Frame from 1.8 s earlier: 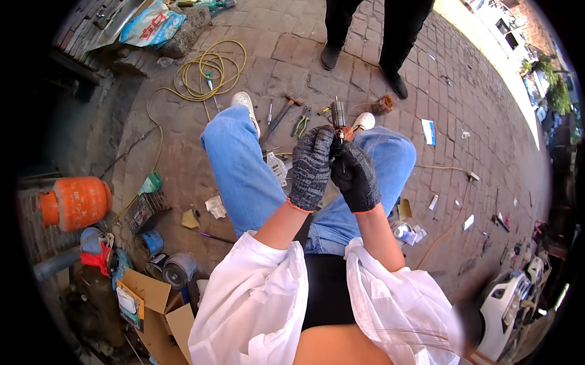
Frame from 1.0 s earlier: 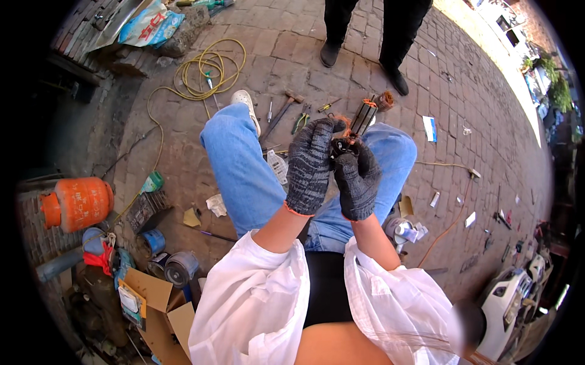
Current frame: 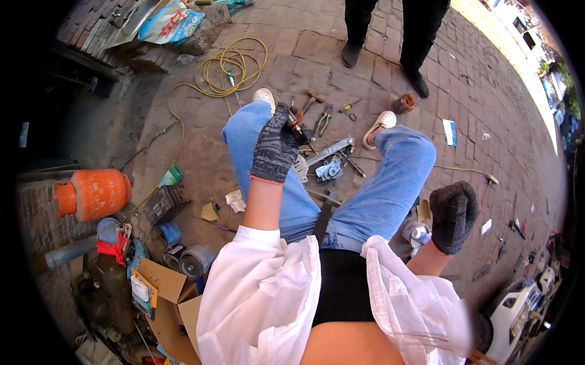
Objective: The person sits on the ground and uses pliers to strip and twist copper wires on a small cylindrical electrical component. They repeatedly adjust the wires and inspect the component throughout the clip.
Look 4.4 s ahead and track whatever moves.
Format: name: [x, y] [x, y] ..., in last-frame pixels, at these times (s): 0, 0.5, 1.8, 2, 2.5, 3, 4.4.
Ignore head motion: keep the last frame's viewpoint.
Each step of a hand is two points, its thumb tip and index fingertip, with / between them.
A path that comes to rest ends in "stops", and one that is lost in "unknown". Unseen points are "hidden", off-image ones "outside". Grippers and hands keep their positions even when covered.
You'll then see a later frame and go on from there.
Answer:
small cylindrical motor armature: [300, 130] [317, 127] [317, 133] [331, 150] [320, 122] [290, 122] hidden
coil of copper wire: [295, 115] [309, 119] [301, 117] [340, 126] [306, 112] hidden [347, 124]
left hand: [281, 110]/[292, 111] [322, 122]/[322, 120] [322, 126]/[320, 125] [339, 142]/[339, 140] [297, 104]/[304, 110] [285, 109]/[290, 110] [306, 133]/[322, 144]
right hand: [455, 197]/[443, 192] [481, 210]/[468, 200] [425, 219]/[426, 212] [482, 171]/[482, 154] [515, 141]/[511, 117] [456, 75]/[451, 61] [371, 137]/[356, 128]

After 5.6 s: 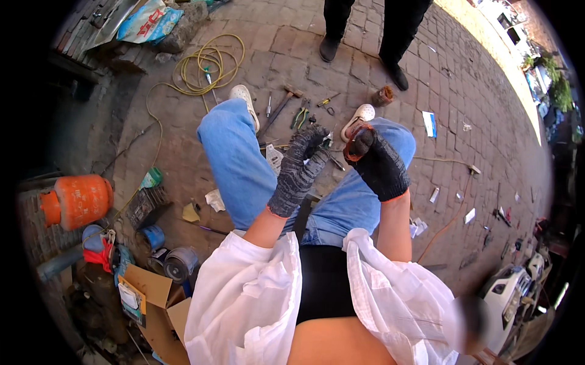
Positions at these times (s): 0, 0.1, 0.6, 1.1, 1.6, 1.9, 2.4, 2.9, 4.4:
coil of copper wire: [356, 142] [356, 145] [344, 164] [340, 162] [369, 143] [377, 153] [360, 158] [353, 166] [388, 150]
left hand: [313, 150]/[322, 143] [336, 161]/[328, 132] [350, 183]/[354, 140] [344, 179]/[343, 142] [343, 170]/[347, 151] [317, 130]/[321, 128] [326, 137]/[329, 127] [341, 137]/[346, 130] [364, 172]/[372, 144]
right hand: [374, 136]/[365, 130] [372, 138]/[363, 134] [354, 149]/[340, 143] [347, 144]/[332, 141] [385, 143]/[376, 135] [394, 145]/[389, 143] [374, 157]/[362, 160] [361, 173]/[344, 161] [401, 147]/[400, 158]

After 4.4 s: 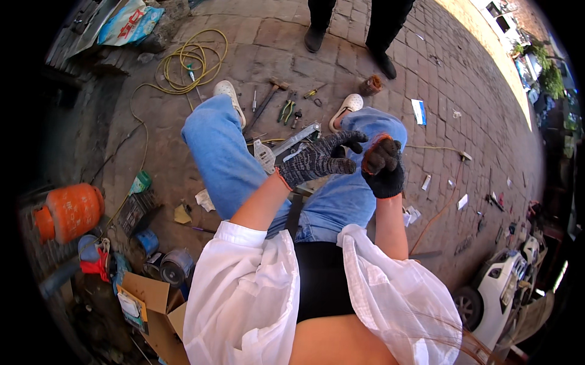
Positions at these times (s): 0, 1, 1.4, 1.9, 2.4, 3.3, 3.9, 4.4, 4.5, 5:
small cylindrical motor armature: [297, 117] [297, 117] [297, 117] hidden hidden hidden hidden [297, 126] [299, 131] hidden
coil of copper wire: [379, 143] [383, 135] [335, 152] [368, 131] [357, 115] [352, 143] [367, 138] [365, 139] [366, 136] [367, 134]
left hand: [355, 167]/[363, 137] [326, 151]/[329, 145] [326, 151]/[327, 144] [317, 149]/[320, 146] [322, 141]/[323, 137] [339, 134]/[347, 123] [354, 148]/[363, 130] [338, 140]/[340, 133] [344, 147]/[346, 136] [339, 142]/[343, 128]
right hand: [393, 140]/[393, 151] [402, 131]/[394, 122] [335, 160]/[332, 158] [387, 126]/[384, 126] [362, 124]/[358, 116] [377, 139]/[372, 157] [382, 139]/[374, 157] [392, 130]/[390, 147] [393, 128]/[392, 144] [390, 126]/[392, 138]

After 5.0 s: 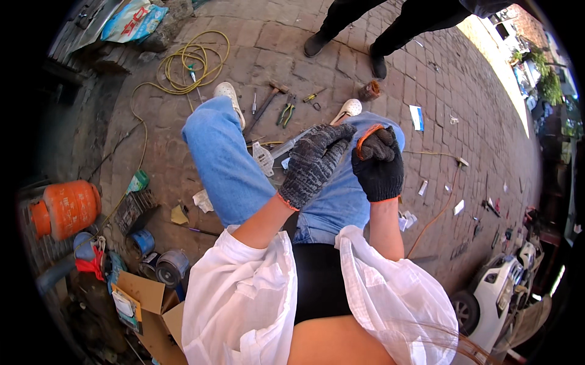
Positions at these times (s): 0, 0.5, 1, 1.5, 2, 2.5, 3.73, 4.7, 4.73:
coil of copper wire: [367, 137] [368, 134] [365, 135] [367, 136] [369, 153] [381, 152] [400, 129] [373, 162] [374, 160]
left hand: [340, 144]/[344, 131] [343, 150]/[351, 136] [338, 152]/[347, 139] [344, 156]/[351, 143] [345, 165]/[342, 142] [351, 149]/[355, 147] [339, 157]/[344, 151] [351, 144]/[352, 128] [350, 138]/[349, 121]
right hand: [390, 130]/[392, 142] [391, 129]/[392, 140] [387, 127]/[389, 137] [389, 129]/[391, 139] [392, 139]/[393, 159] [406, 142]/[401, 160] [420, 117]/[416, 121] [390, 157]/[381, 162] [396, 153]/[387, 161]

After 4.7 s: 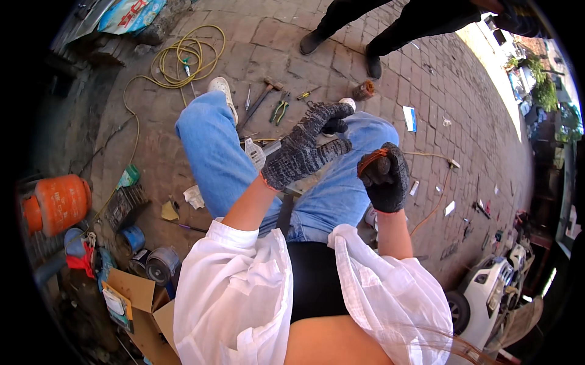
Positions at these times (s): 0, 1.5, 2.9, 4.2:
small cylindrical motor armature: hidden hidden [323, 134] [298, 128]
coil of copper wire: [370, 159] [363, 138] [382, 116] [360, 190]
left hand: [347, 136]/[347, 119] [346, 162]/[356, 147] [318, 147]/[318, 133] [286, 130]/[300, 132]
right hand: [392, 153]/[383, 160] [387, 135]/[383, 133] [369, 128]/[371, 120] [370, 193]/[357, 177]

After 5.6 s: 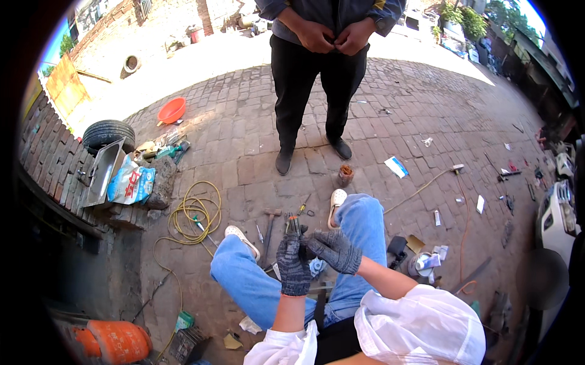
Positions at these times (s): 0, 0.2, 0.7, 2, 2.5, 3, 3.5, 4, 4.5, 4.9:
small cylindrical motor armature: [292, 226] [297, 224] [310, 231] [312, 237] [294, 234] [281, 222] [301, 236] [291, 232] [296, 236] [284, 235]
coil of copper wire: [315, 228] [321, 229] [339, 231] [328, 207] [324, 209] [312, 251] [354, 183] [312, 253] [315, 245] [313, 253]
left hand: [292, 235]/[298, 229] [296, 229]/[304, 221] [303, 239]/[307, 232] [307, 252]/[309, 242] [292, 242]/[304, 236] [283, 229]/[288, 225] [295, 247]/[302, 236] [289, 243]/[288, 232] [294, 247]/[299, 239] [288, 248]/[287, 237]
right hand: [310, 248]/[304, 246] [314, 256]/[309, 253] [354, 223]/[337, 225] [359, 193]/[330, 193] [373, 189]/[337, 189] [355, 222]/[324, 243] [355, 190]/[348, 177] [317, 272]/[303, 254] [323, 245]/[309, 240] [313, 263]/[305, 258]

